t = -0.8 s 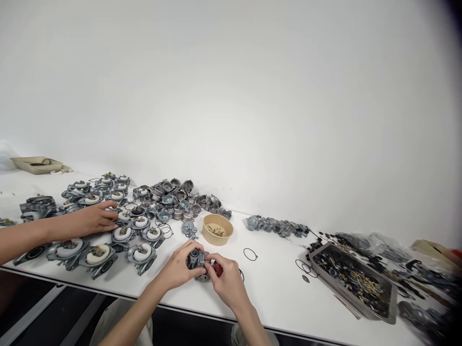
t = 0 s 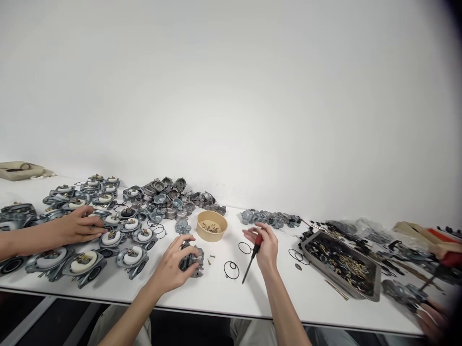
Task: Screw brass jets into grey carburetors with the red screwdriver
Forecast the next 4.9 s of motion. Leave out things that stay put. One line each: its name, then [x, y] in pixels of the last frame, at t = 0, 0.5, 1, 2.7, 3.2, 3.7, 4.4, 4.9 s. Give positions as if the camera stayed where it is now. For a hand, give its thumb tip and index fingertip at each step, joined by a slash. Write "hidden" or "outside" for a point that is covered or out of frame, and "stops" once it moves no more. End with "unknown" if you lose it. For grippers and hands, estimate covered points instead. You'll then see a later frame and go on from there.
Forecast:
red-handled screwdriver: [253, 256] [235, 239] [229, 243] [223, 248] stops
grey carburetor: [193, 261] [202, 258] [213, 263] [199, 262] [200, 262] [205, 259] [207, 260] [202, 262]
small brass jet: hidden hidden hidden hidden hidden hidden [258, 252] [215, 238]
right hand: [255, 227]/[255, 226] [246, 228]/[248, 233] [234, 242]/[233, 240] unknown

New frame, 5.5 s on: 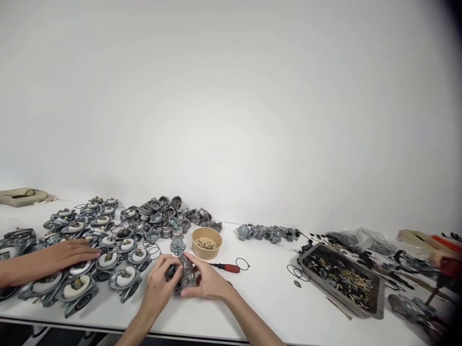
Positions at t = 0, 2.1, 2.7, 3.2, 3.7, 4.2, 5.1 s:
grey carburetor: [183, 275] hidden [260, 240] [266, 250] stops
grey carburetor with white float: [126, 281] [166, 278] [191, 278] [189, 280] [190, 279] [191, 284] [189, 280]
grey metal float bowl cover: hidden hidden hidden [190, 221] [202, 217] [207, 265] [194, 270]
left hand: [179, 265]/[180, 266] [167, 285]/[172, 268] [194, 293]/[195, 263] [194, 301]/[194, 268] [195, 302]/[194, 268] [194, 302]/[191, 275] [189, 290]/[189, 269]

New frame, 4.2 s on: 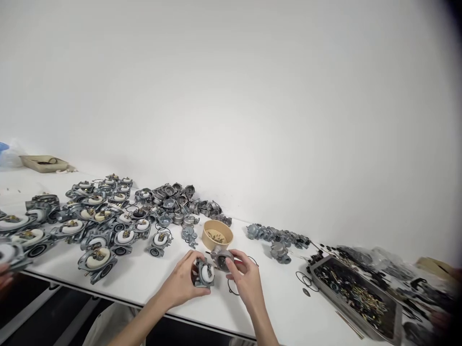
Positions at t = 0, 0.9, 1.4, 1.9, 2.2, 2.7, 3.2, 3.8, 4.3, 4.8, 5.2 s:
grey carburetor with white float: [204, 274] [201, 269] [201, 267] [197, 273] [195, 271] [198, 271] [196, 270] [196, 270] [199, 274] stops
grey metal float bowl cover: [222, 259] [210, 261] [207, 259] [202, 266] [200, 266] [201, 267] [200, 265] [200, 265] [202, 266] [201, 270] [200, 269]
small brass jet: hidden hidden hidden hidden [215, 267] [218, 267] [200, 279] [200, 276] hidden hidden hidden
small brass jet: hidden hidden hidden hidden hidden hidden hidden hidden [214, 264] [215, 263] [210, 273]
left hand: [206, 291]/[204, 264] [201, 278]/[202, 259] [202, 277]/[201, 251] [201, 286]/[201, 245] [198, 282]/[200, 249] [202, 289]/[197, 249] [200, 285]/[194, 251] [200, 284]/[196, 249] [195, 267]/[200, 244] [194, 263]/[204, 252] [200, 284]/[204, 253]
right hand: [225, 257]/[227, 252] [205, 268]/[208, 256] [202, 267]/[204, 254] [216, 264]/[211, 252] [219, 266]/[216, 266] [221, 265]/[218, 264] [206, 277]/[198, 277] [210, 276]/[201, 270] [217, 264]/[210, 265] [216, 264]/[217, 264] [215, 274]/[211, 277]

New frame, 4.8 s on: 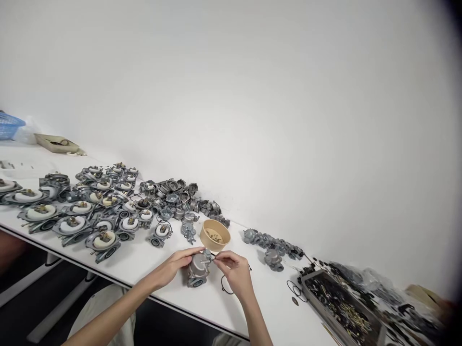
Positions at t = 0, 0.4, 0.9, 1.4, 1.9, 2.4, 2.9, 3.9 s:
red-handled screwdriver: [223, 260] [223, 260] [223, 260] [227, 260] [245, 250] [246, 276] [241, 287] [234, 279]
small brass jet: [214, 259] [208, 267] [208, 270] hidden hidden hidden hidden hidden
left hand: [194, 256]/[204, 247] [199, 277]/[204, 249] [199, 282]/[203, 252] [200, 281]/[203, 256] [199, 281]/[202, 257] [196, 279]/[205, 254] [197, 282]/[204, 257] [196, 285]/[204, 258]
right hand: [215, 260]/[215, 261] [213, 269]/[209, 271] [216, 270]/[211, 272] [232, 266]/[226, 260] [255, 249]/[256, 243] [256, 269]/[258, 271] [248, 284]/[253, 283] [243, 275]/[245, 272]

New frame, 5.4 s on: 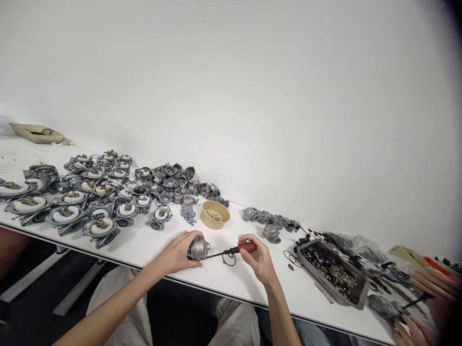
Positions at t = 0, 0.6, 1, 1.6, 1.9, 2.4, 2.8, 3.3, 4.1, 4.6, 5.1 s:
red-handled screwdriver: [233, 250] [233, 253] [234, 253] [234, 253] [234, 255] [241, 255] [239, 260] stops
grey metal float bowl cover: [201, 249] [202, 248] [202, 249] [201, 249] [202, 249] [205, 254] [206, 257] stops
left hand: [198, 265]/[203, 239] [196, 262]/[203, 239] [195, 262]/[203, 240] [196, 263]/[203, 240] [198, 265]/[204, 239] [200, 267]/[206, 243] [198, 267]/[208, 248] stops
right hand: [241, 244]/[239, 244] [241, 244]/[240, 246] [241, 247]/[241, 249] [240, 250]/[239, 251] [240, 251]/[241, 254] [254, 258]/[252, 257] [250, 261]/[248, 259] [247, 265]/[247, 260] [249, 262]/[245, 260] stops

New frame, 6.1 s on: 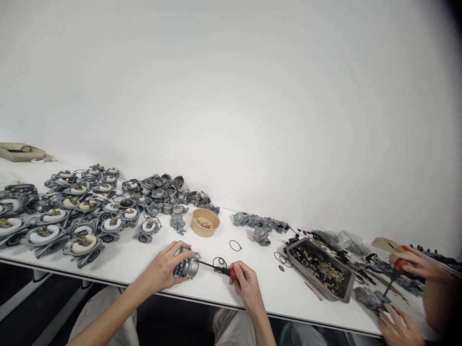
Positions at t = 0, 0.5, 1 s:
red-handled screwdriver: [224, 271] [225, 267] [238, 255]
grey carburetor with white float: [183, 268] [183, 266] [182, 257]
grey metal float bowl cover: [193, 267] [193, 264] [192, 256]
left hand: [187, 276]/[194, 258] [185, 271]/[194, 256] [184, 261]/[190, 249]
right hand: [235, 264]/[229, 271] [233, 268]/[233, 270] [247, 258]/[245, 263]

